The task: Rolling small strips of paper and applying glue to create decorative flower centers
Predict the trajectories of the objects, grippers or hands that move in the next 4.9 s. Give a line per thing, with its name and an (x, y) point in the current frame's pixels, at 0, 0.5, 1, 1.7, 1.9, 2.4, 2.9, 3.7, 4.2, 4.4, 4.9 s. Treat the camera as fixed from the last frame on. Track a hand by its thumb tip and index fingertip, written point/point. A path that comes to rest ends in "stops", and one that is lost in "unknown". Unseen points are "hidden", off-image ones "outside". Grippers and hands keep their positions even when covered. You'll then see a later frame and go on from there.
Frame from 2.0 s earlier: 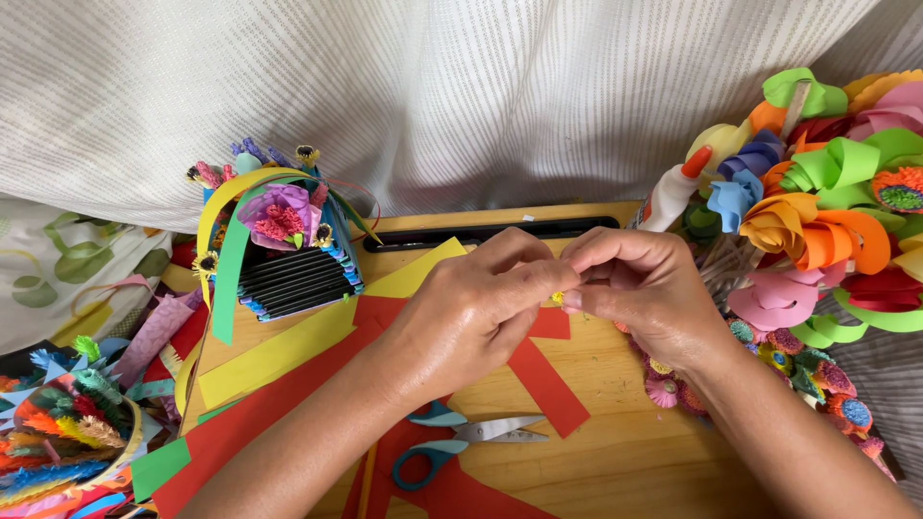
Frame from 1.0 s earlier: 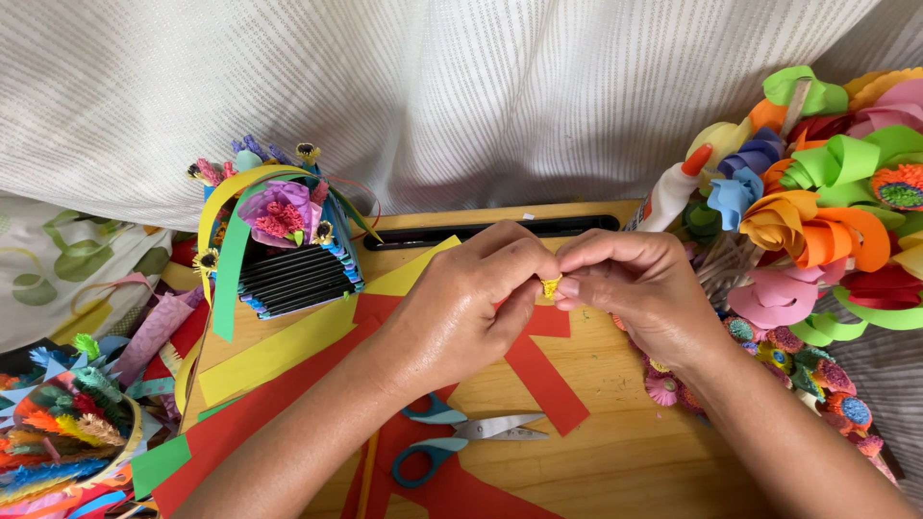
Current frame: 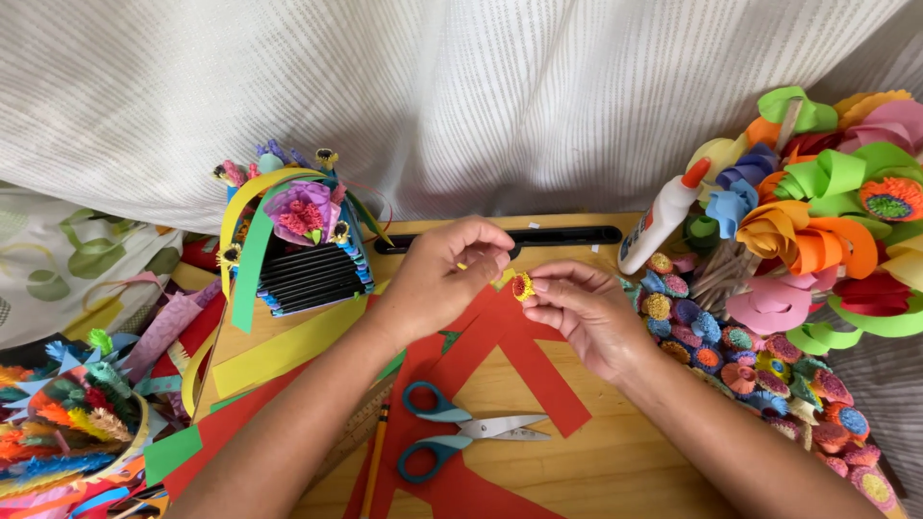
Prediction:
small yellow fringed paper flower with red center: (521, 287) (510, 294) (515, 294) (516, 294) (515, 297) (512, 302) stops
left hand: (497, 261)/(508, 244) (504, 307)/(501, 285) (508, 325)/(517, 288) (503, 316)/(511, 284) (504, 316)/(512, 287) (509, 317)/(511, 291) (505, 307)/(506, 286) (500, 301)/(494, 291) (507, 310)/(500, 292) (508, 312)/(501, 294) (505, 314)/(501, 303)
right hand: (536, 287)/(533, 273) (524, 299)/(519, 286) (525, 297)/(525, 286) (534, 291)/(525, 284) (527, 298)/(522, 285) (524, 302)/(519, 290) (522, 296)/(523, 282) (511, 316)/(516, 284) (512, 313)/(517, 293) (511, 314)/(522, 287) (506, 319)/(522, 277)

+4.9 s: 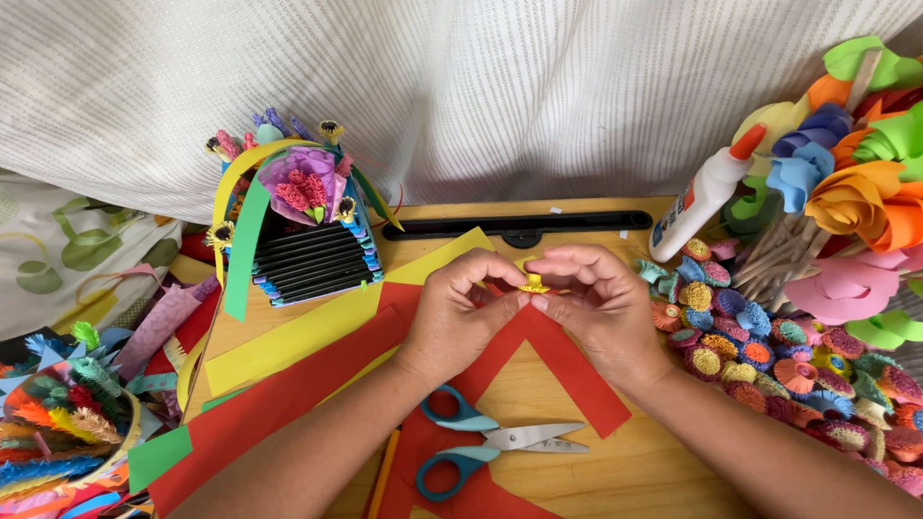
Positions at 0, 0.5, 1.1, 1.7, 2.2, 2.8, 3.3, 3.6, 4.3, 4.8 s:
right hand: (528, 301)/(547, 255) (534, 303)/(543, 260) (533, 298)/(543, 251) (531, 302)/(548, 276) (537, 296)/(542, 277) (532, 296)/(537, 283) (538, 285)/(536, 274) (538, 286)/(534, 274) (533, 294)/(537, 276) (533, 295)/(540, 275)

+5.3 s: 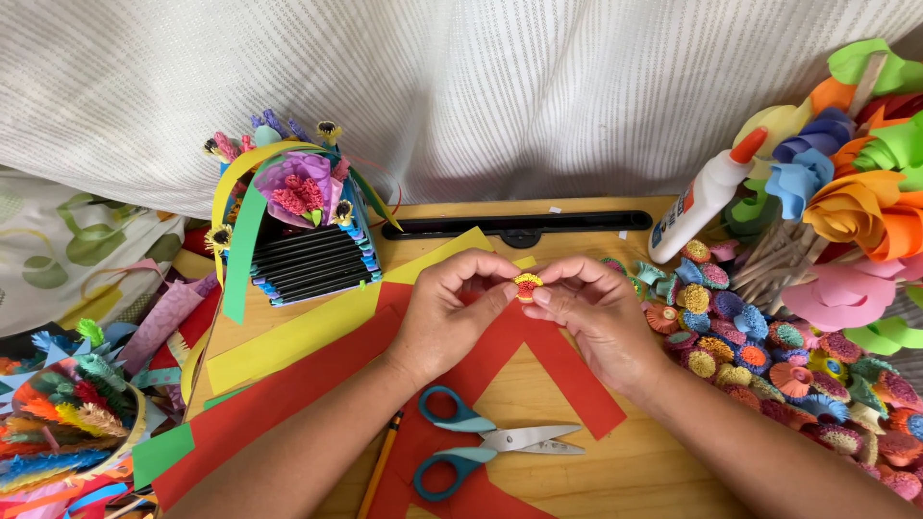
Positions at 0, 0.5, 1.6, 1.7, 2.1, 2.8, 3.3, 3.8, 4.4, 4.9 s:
small yellow fringed paper flower with red center: (526, 287) (527, 289) (558, 287) (563, 289) (557, 291) (540, 285) (539, 279) (554, 270) (540, 276) (541, 272)
left hand: (518, 288)/(518, 275) (525, 297)/(523, 282) (532, 284)/(538, 300) (533, 283)/(540, 304) (532, 294)/(545, 294) (535, 293)/(535, 274) (544, 300)/(533, 265) (488, 249)/(505, 242) (542, 291)/(534, 268) (538, 282)/(531, 273)
right hand: (535, 293)/(539, 280) (534, 291)/(537, 280) (566, 301)/(594, 233) (553, 320)/(561, 268) (546, 312)/(566, 288) (548, 298)/(546, 280) (554, 292)/(549, 272) (573, 278)/(562, 248) (552, 291)/(550, 266) (541, 296)/(552, 268)

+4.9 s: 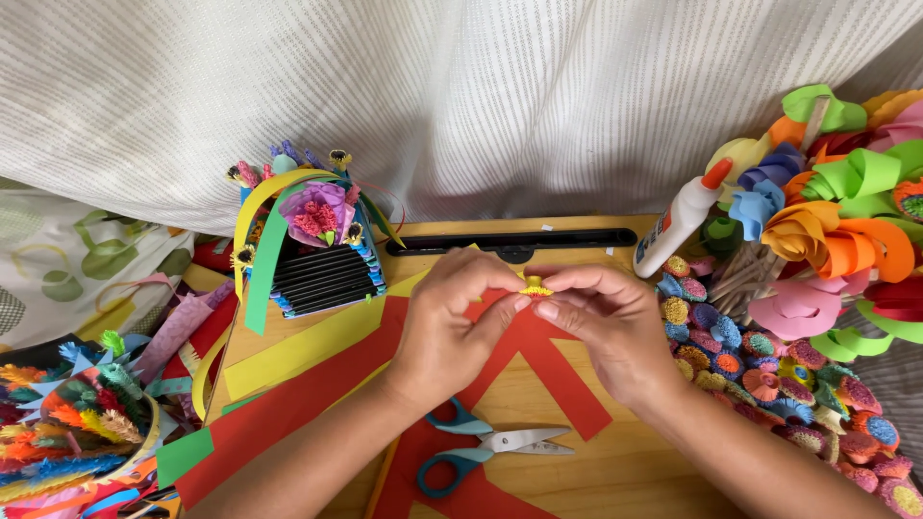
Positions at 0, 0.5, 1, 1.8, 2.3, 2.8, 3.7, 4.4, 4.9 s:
small yellow fringed paper flower with red center: (534, 287) (539, 298) (527, 296) (532, 302) (504, 260) (606, 248) (618, 271) (618, 271) (605, 271)
left hand: (530, 295)/(525, 288) (529, 309)/(528, 316) (529, 300)/(529, 282) (534, 300)/(539, 287) (497, 264)/(499, 250) (598, 241)/(598, 243) (601, 240)/(612, 245) (461, 325)/(480, 321) (457, 325)/(475, 321)
right hand: (534, 308)/(544, 283) (547, 309)/(549, 305) (539, 305)/(534, 287) (542, 299)/(541, 293) (500, 356)/(499, 345) (479, 420)/(471, 387) (489, 420)/(470, 389) (560, 323)/(535, 320) (635, 280)/(599, 271)

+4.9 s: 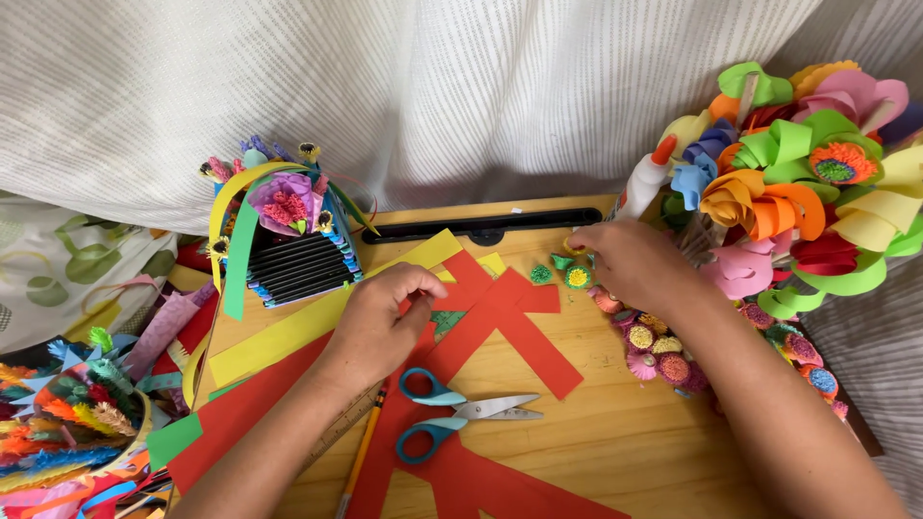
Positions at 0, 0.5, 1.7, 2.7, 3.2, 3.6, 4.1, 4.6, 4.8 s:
small yellow fringed paper flower with red center: (573, 245) (568, 247) (502, 291) (490, 313) (491, 314) (490, 317) (486, 309) stops
left hand: (428, 300)/(445, 294) (427, 299)/(444, 295) (473, 317)/(472, 284) (486, 325)/(480, 302) (480, 320)/(481, 308) (476, 321)/(476, 316) (476, 317)/(469, 305) stops
right hand: (600, 252)/(567, 245) (596, 252)/(562, 245) (523, 288)/(509, 280) (498, 338)/(486, 300) (499, 338)/(487, 296) (492, 339)/(483, 306) (488, 339)/(476, 291) (485, 334)/(476, 296) (498, 323)/(481, 295)

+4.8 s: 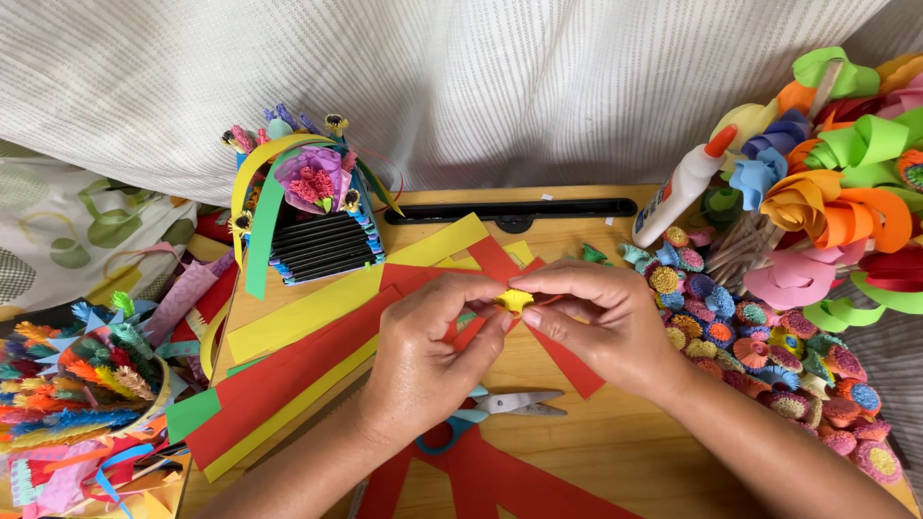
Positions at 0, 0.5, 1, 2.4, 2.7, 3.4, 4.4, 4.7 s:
small yellow fringed paper flower with red center: (515, 300) (514, 293) (511, 298) (514, 299) (548, 199) (613, 241) stops
left hand: (506, 312)/(507, 293) (503, 307)/(504, 301) (497, 309)/(505, 309) (507, 301)/(504, 292) (538, 193)/(538, 200) (606, 231)/(601, 234) (493, 285)/(488, 280) (417, 321)/(417, 317)
right hand: (527, 317)/(512, 287) (523, 312)/(513, 278) (519, 315)/(514, 285) (521, 308)/(527, 264) (498, 363)/(490, 365) (469, 413)/(455, 389) (457, 450)/(448, 388) (454, 451)/(440, 384)

